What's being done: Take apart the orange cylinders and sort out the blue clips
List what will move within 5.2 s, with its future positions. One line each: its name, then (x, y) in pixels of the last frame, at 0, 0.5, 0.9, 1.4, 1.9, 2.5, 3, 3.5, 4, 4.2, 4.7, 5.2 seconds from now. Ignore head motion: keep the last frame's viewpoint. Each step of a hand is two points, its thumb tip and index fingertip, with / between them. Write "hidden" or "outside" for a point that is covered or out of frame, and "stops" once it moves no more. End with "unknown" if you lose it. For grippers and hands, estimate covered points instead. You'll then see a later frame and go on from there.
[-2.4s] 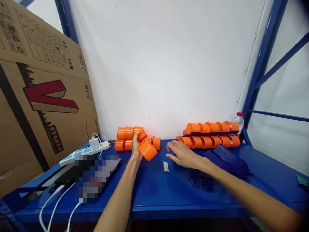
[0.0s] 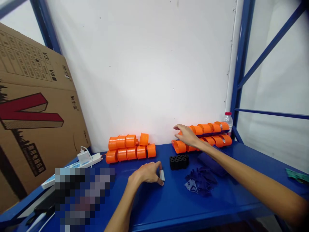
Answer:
orange plastic cylinder: (186, 131) (186, 131) (186, 131) (186, 131) (186, 131) (186, 131) (184, 131) (178, 124) (151, 161) (155, 165) (163, 168) (158, 166)
flat blue plastic plate: hidden hidden hidden hidden hidden hidden hidden hidden hidden (163, 158) (167, 155) (168, 163)
small blue clip: hidden hidden hidden hidden hidden hidden hidden hidden (151, 140) (156, 140) (158, 141) (154, 140)
left hand: (163, 186)/(161, 172) (164, 187)/(162, 172) (163, 189)/(161, 173) (166, 189)/(160, 172) (164, 189)/(160, 171) (161, 185)/(160, 172) (161, 185)/(160, 172) (163, 173)/(160, 166) (147, 140)/(153, 143) (152, 141)/(155, 142) (154, 140)/(157, 143) unknown
right hand: (176, 134)/(173, 129) (144, 146)/(142, 135) (139, 145)/(138, 136) (140, 146)/(139, 136) (141, 144)/(141, 130) (184, 124)/(178, 117) (190, 136)/(181, 125) (181, 130)/(175, 121) (152, 167)/(146, 152) (163, 143)/(163, 145) (164, 148)/(165, 154) (163, 147)/(164, 151)

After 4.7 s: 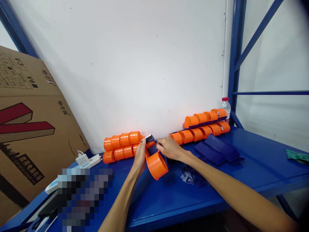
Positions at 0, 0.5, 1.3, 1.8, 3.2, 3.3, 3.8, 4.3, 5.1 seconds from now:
orange plastic cylinder: (157, 165) (152, 163) (146, 161) (152, 163) (145, 169) (145, 170) (150, 173) (147, 163) (148, 165)
flat blue plastic plate: (160, 151) (163, 158) (206, 147) hidden hidden hidden hidden hidden hidden
small blue clip: (150, 139) (147, 138) (141, 136) (147, 137) (194, 163) (191, 165) hidden hidden hidden
small black roller: hidden hidden hidden hidden (147, 141) (147, 140) (153, 144) (188, 145) (185, 152)
right hand: (158, 145)/(160, 150) (157, 143)/(159, 147) (201, 137)/(202, 138) (178, 137)/(182, 139) (200, 159)/(191, 167) (199, 159)/(188, 164) (157, 146)/(156, 141) (192, 143)/(189, 141) (189, 156)/(186, 151)

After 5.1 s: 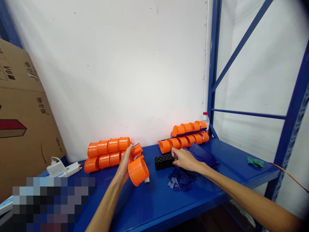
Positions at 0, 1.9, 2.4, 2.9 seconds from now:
orange plastic cylinder: (138, 171) (129, 165) (140, 170) (157, 138)
left hand: (134, 144)/(138, 149) (121, 147)/(128, 146) unknown
right hand: (176, 163)/(174, 158) (143, 170)/(148, 167) (145, 177)/(132, 162) (157, 144)/(155, 130)

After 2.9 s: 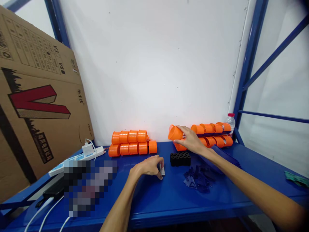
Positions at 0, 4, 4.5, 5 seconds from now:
orange plastic cylinder: (175, 133) hidden (164, 144) (164, 144)
orange plastic cylinder: (180, 146) hidden (143, 151) (153, 156)
flat blue plastic plate: hidden (172, 141) (197, 144) (212, 157)
small blue clip: hidden hidden (148, 131) (158, 134)
right hand: (174, 139)/(174, 126) (169, 141)/(171, 148) (195, 135)/(195, 139) (201, 142)/(204, 144)

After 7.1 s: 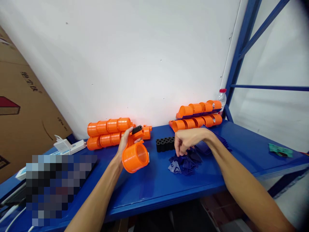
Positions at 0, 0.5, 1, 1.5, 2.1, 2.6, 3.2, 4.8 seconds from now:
orange plastic cylinder: (135, 157) (142, 165) (136, 150) (135, 148) (136, 149) (138, 162) (133, 170) (135, 147)
small black roller: (137, 130) (147, 134) (169, 124) (160, 150) (159, 148) hidden hidden hidden
small metal blade: hidden hidden (131, 126) (128, 126) (128, 126) (143, 131) (152, 139) hidden
left hand: (135, 127)/(138, 131) (146, 129)/(148, 140) (127, 125)/(134, 126) (124, 125)/(134, 126) (124, 125)/(133, 126) (140, 126)/(144, 138) (151, 135)/(150, 148) (120, 123)/(131, 126)
right hand: (183, 154)/(180, 158) (150, 139)/(148, 134) (171, 123)/(170, 121) (163, 150)/(162, 150) (163, 148)/(161, 148) (155, 134)/(160, 135) (155, 144)/(158, 147) (143, 151)/(126, 141)

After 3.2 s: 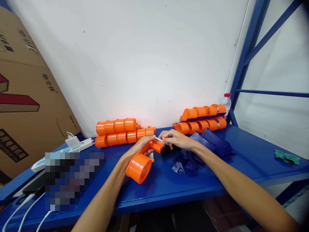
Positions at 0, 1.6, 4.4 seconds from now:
orange plastic cylinder: (139, 168) (142, 145) (141, 121)
left hand: (157, 135)/(155, 147) (128, 122)/(138, 126) (154, 154)/(150, 155)
right hand: (161, 143)/(164, 147) (149, 150)/(134, 140) (243, 213)/(240, 221)

